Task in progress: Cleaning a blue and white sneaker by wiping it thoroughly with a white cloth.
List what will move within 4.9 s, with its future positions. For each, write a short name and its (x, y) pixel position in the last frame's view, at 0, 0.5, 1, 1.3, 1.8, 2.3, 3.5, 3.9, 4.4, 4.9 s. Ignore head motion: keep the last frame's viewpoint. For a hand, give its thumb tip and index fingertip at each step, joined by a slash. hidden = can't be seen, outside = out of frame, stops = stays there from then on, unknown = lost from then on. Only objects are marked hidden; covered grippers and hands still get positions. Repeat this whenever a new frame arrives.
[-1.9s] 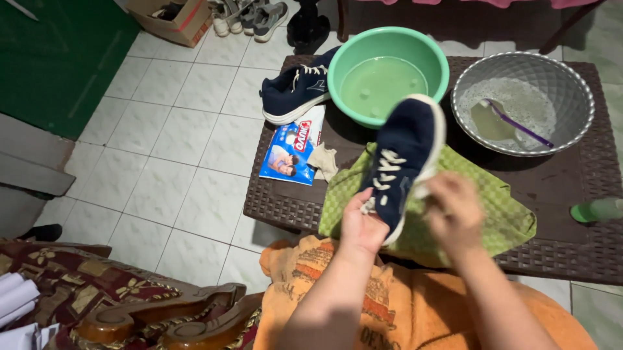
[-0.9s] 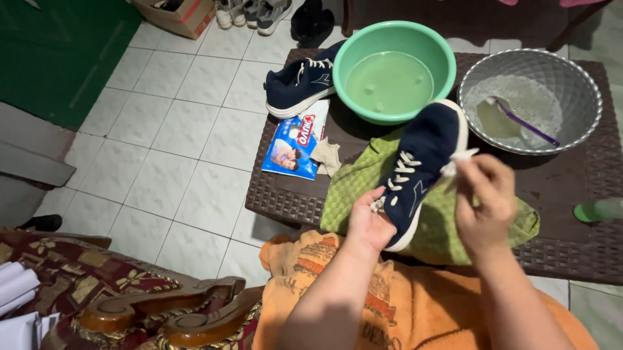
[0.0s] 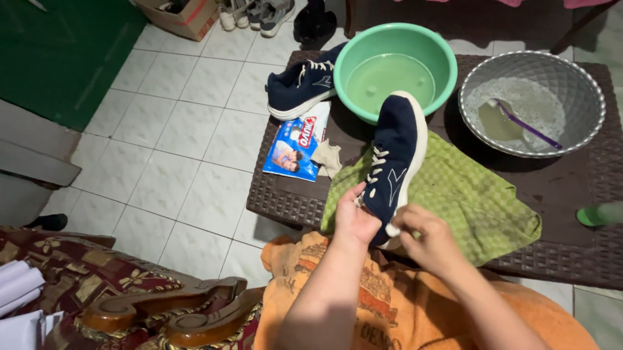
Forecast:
navy sneaker with white sole: (395, 163) (430, 170) (425, 173) (424, 185) (413, 181) (420, 193) (417, 193) (419, 196) (421, 201) (416, 191)
small white wiping cloth: (393, 229) (455, 181) (421, 207) (466, 166) (504, 164) (435, 176) (476, 165) (432, 183) (416, 188) (443, 171)
left hand: (369, 183)/(377, 179) (395, 193)/(403, 186) (396, 197)/(377, 207) (412, 206)/(410, 194) (405, 204)/(403, 188) (421, 224)/(419, 216) (423, 220)/(395, 238) (419, 227)/(416, 237) (426, 232)/(414, 246) (420, 219)/(417, 228)
right hand: (401, 224)/(395, 219) (468, 190)/(463, 181) (443, 210)/(434, 201) (480, 181)/(466, 169) (518, 179)/(511, 156) (443, 198)/(434, 184) (485, 192)/(470, 172) (448, 188)/(432, 182) (437, 193)/(417, 189) (460, 182)/(440, 177)

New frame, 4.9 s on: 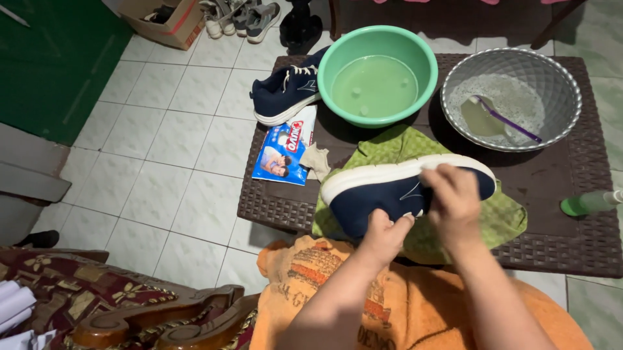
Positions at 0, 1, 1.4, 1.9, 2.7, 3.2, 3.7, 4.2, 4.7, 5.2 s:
navy sneaker with white sole: (405, 190) (392, 177) (400, 187) (398, 178) (421, 171) (386, 165) (415, 172) (419, 171) (441, 190) (440, 204)
small white wiping cloth: (428, 169) (448, 168) (454, 156) (447, 166) (476, 162) (391, 211) (419, 172) (427, 186) (434, 199) (441, 213)
left hand: (411, 217)/(408, 226) (387, 202)/(384, 194) (393, 209)/(396, 199) (374, 200)/(363, 195) (378, 196)/(382, 191) (357, 179)/(366, 176) (389, 185)/(392, 188) (388, 183)/(399, 188) (413, 191)/(417, 193) (414, 236)/(386, 187)
right hand: (446, 178)/(426, 175) (467, 196)/(447, 171) (472, 178)/(455, 160) (457, 184)/(441, 172) (472, 183)/(465, 171) (397, 213)/(387, 204) (425, 189)/(414, 178) (416, 207)/(400, 190) (447, 213)/(432, 198) (447, 217)/(439, 209)

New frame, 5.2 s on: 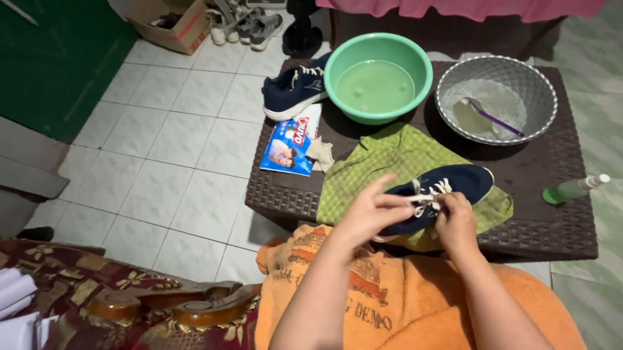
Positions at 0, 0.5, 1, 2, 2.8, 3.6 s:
navy sneaker with white sole: (436, 196) (430, 194) (430, 174) (422, 167) (430, 176) (446, 176)
small white wiping cloth: (437, 205) (444, 201) (399, 184) (400, 182) (432, 172) (388, 180)
left hand: (415, 214)/(388, 175) (401, 234)/(380, 196) (397, 190)/(379, 176) (383, 175)/(364, 167) (411, 212)/(380, 169) (417, 223)/(389, 168)
right hand: (443, 209)/(435, 201) (449, 199)/(445, 191) (406, 195)/(401, 188) (413, 194)/(400, 188) (434, 180)/(427, 172) (395, 189)/(388, 188)

